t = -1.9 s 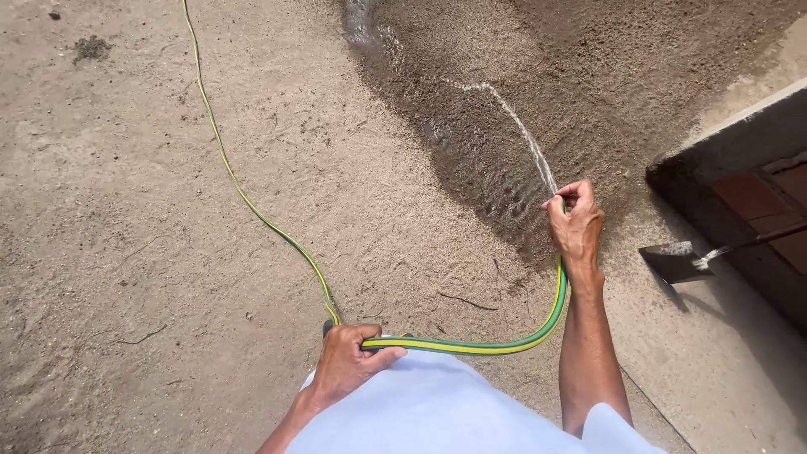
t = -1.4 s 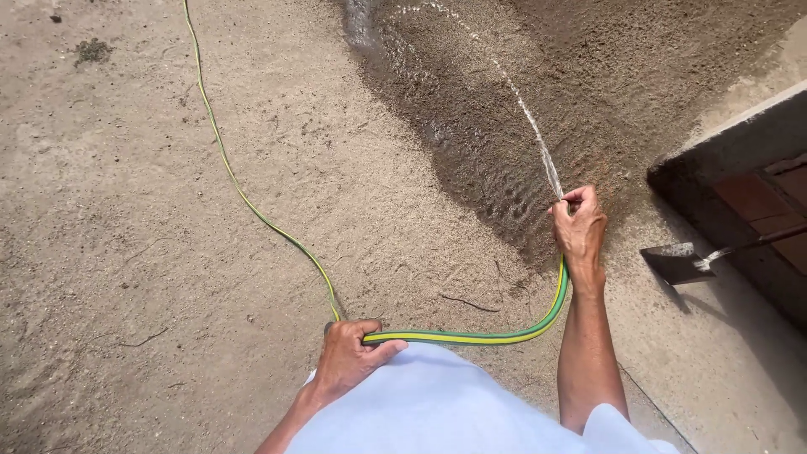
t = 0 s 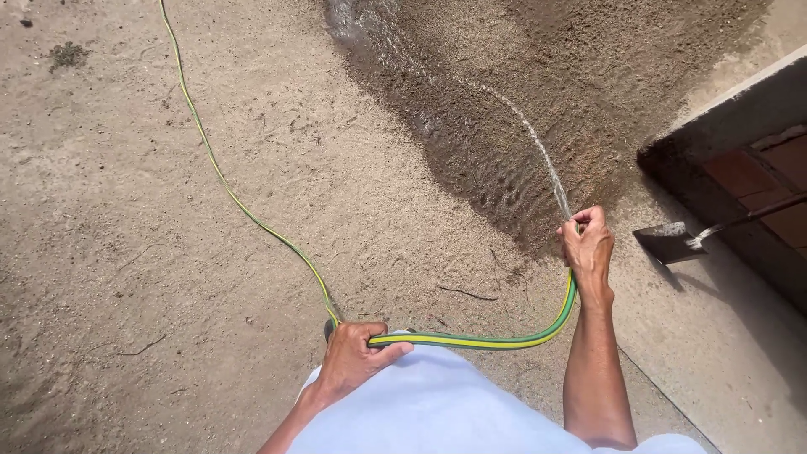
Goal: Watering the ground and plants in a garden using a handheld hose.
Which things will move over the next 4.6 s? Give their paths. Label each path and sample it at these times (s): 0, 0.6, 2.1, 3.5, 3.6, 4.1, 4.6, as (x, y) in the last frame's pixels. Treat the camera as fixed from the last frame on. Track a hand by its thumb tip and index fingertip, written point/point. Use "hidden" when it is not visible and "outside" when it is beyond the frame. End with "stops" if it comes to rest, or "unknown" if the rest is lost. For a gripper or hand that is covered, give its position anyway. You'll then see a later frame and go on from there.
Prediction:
green and yellow garden hose: (477, 343) (478, 336) (480, 346) (464, 329) (463, 327) (456, 319) (459, 332)
left hand: (410, 345)/(367, 353) (408, 341)/(367, 351) (411, 345)/(394, 342) (394, 332)/(354, 344) (392, 332)/(351, 340) (385, 331)/(351, 346) (388, 336)/(350, 349)
right hand: (575, 222)/(576, 218) (580, 179)/(578, 179) (585, 229)/(584, 225) (564, 179)/(561, 177) (559, 171)/(558, 171) (563, 157)/(561, 155) (562, 185)/(560, 183)

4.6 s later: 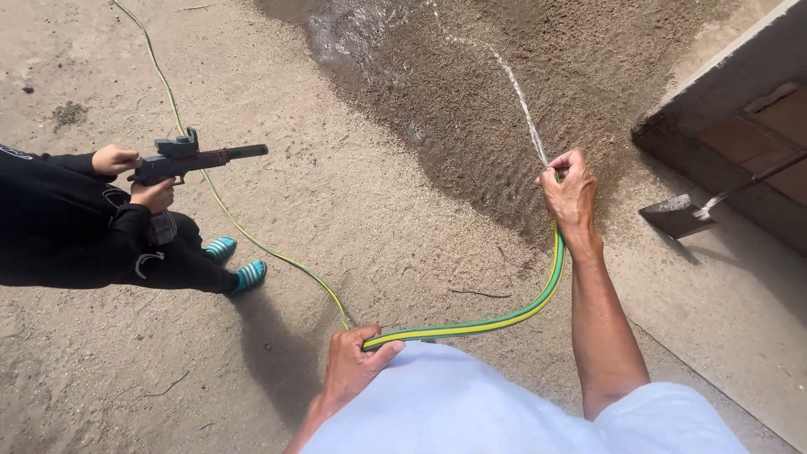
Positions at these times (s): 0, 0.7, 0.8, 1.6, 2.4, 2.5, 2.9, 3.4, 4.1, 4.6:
green and yellow garden hose: (472, 328) (474, 339) (474, 337) (488, 343) (484, 336) (488, 342) (486, 326) (498, 336) (494, 326) (508, 347)
left hand: (402, 341)/(367, 358) (406, 346)/(368, 361) (404, 345)/(366, 360) (417, 348)/(375, 360) (411, 338)/(374, 351) (416, 339)/(381, 352) (405, 333)/(364, 342) (423, 333)/(380, 341) (413, 334)/(374, 346) (429, 343)/(386, 349)
right hand: (554, 171)/(551, 169) (564, 188)/(562, 187) (565, 179)/(562, 178) (590, 201)/(589, 200) (599, 206)/(596, 202) (602, 218)/(601, 214) (590, 167)/(587, 165) (624, 206)/(620, 203) (612, 156)/(606, 157) (635, 217)/(633, 214)

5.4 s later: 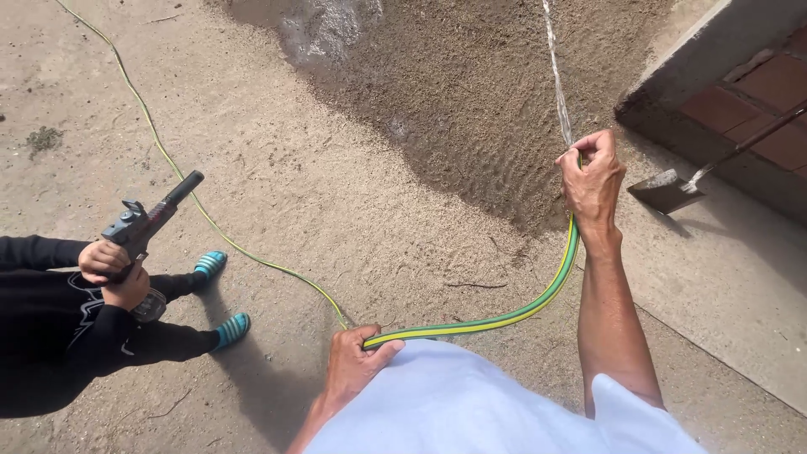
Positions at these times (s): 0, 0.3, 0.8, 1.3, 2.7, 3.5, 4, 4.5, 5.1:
green and yellow garden hose: (482, 325) (481, 324) (477, 324) (480, 328) (485, 339) (491, 349) (489, 347) (473, 352) (423, 329)
left hand: (402, 343)/(372, 361) (398, 341)/(364, 359) (397, 340)/(366, 359) (401, 342)/(365, 360) (409, 343)/(366, 354) (417, 342)/(375, 350) (420, 341)/(380, 350) (401, 351)/(361, 363) (359, 347)/(326, 367)
right hand: (581, 146)/(578, 147) (594, 141)/(590, 142) (584, 148)/(580, 150) (584, 162)/(583, 161) (581, 215)/(583, 210) (589, 247)/(589, 242) (579, 253)/(580, 249) (565, 206)/(569, 203) (488, 171)/(489, 168)

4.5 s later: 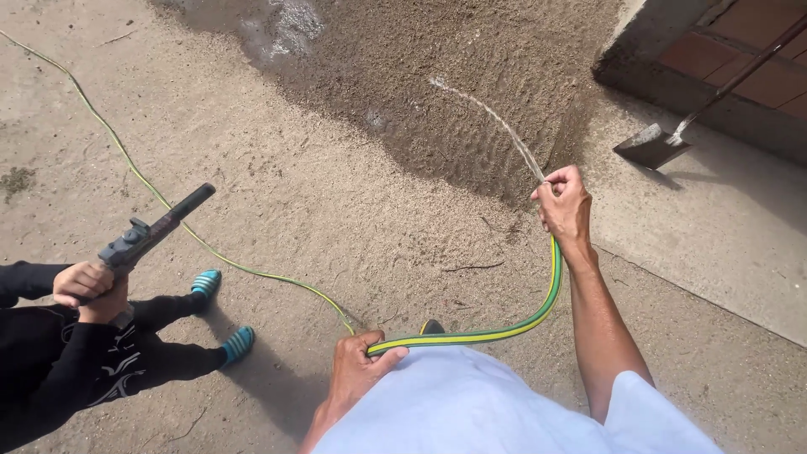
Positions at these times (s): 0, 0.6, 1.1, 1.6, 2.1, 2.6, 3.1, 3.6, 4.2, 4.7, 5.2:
green and yellow garden hose: (474, 338) (423, 321) (415, 321) (445, 327) (482, 272) (486, 224) (443, 220) (386, 218) (348, 96) (339, 21) outside
left hand: (403, 345)/(364, 362) (361, 346)/(330, 370) (350, 343)/(314, 363) (376, 333)/(340, 347) (416, 283)/(382, 296) (432, 240)/(396, 260) (392, 247)/(369, 271) (343, 257)/(316, 285) (307, 189)/(315, 212) (247, 26)/(240, 59) outside
right hand: (553, 179)/(557, 176) (470, 153)/(471, 150) (518, 171)/(520, 171) (575, 195)/(577, 193) (596, 140)/(600, 141) (530, 77)/(533, 79) (468, 52)/(469, 49) (389, 24)/(388, 25) outside outside outside

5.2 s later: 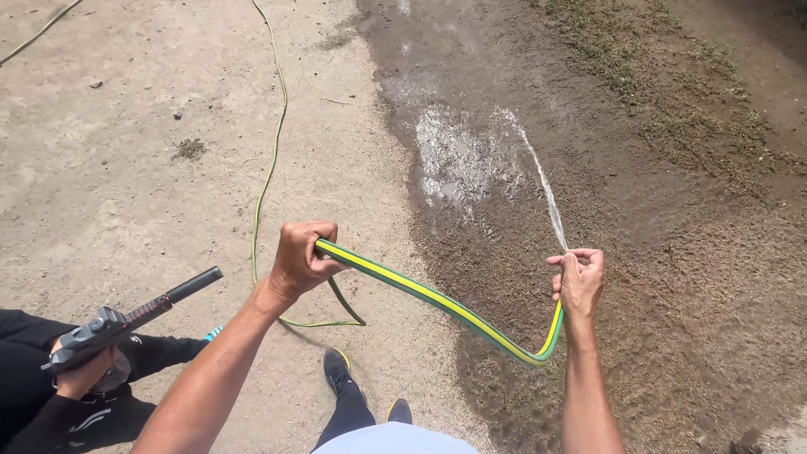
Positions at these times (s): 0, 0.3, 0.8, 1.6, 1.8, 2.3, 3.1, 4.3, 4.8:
green and yellow garden hose: (435, 298) (382, 244) (304, 156) (302, 92) (295, 90) (250, 56) outside outside outside
left hand: (355, 266)/(317, 253) (297, 207)/(264, 204) (195, 140)/(185, 164) (200, 170)/(204, 191) unknown
right hand: (564, 255)/(569, 251) (520, 202)/(526, 200) (462, 97)/(464, 97) outside outside outside outside outside outside

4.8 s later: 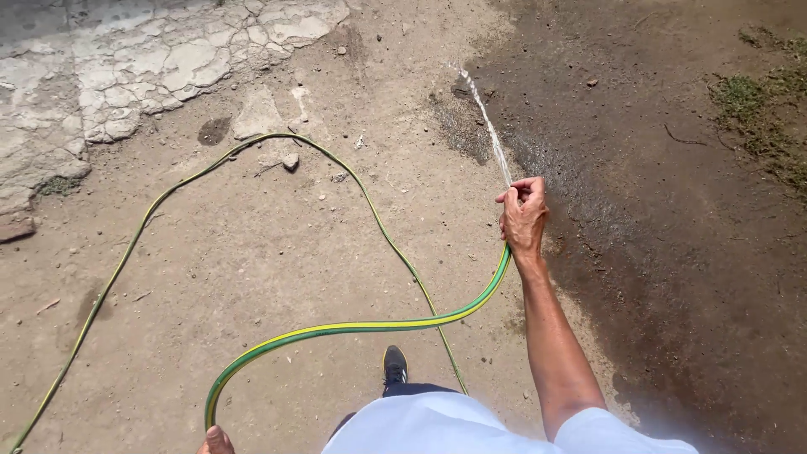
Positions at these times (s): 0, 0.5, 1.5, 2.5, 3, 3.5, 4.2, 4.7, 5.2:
green and yellow garden hose: (359, 327) (314, 224) (280, 142) (292, 153) (293, 144) (299, 161) stops
right hand: (514, 179)/(516, 176) (454, 68)/(453, 66) (404, 24)/(404, 23) (402, 30)/(403, 28) outside (406, 26)/(404, 25) (404, 20)/(402, 18) (402, 7)/(401, 5) (401, 19)/(399, 16)

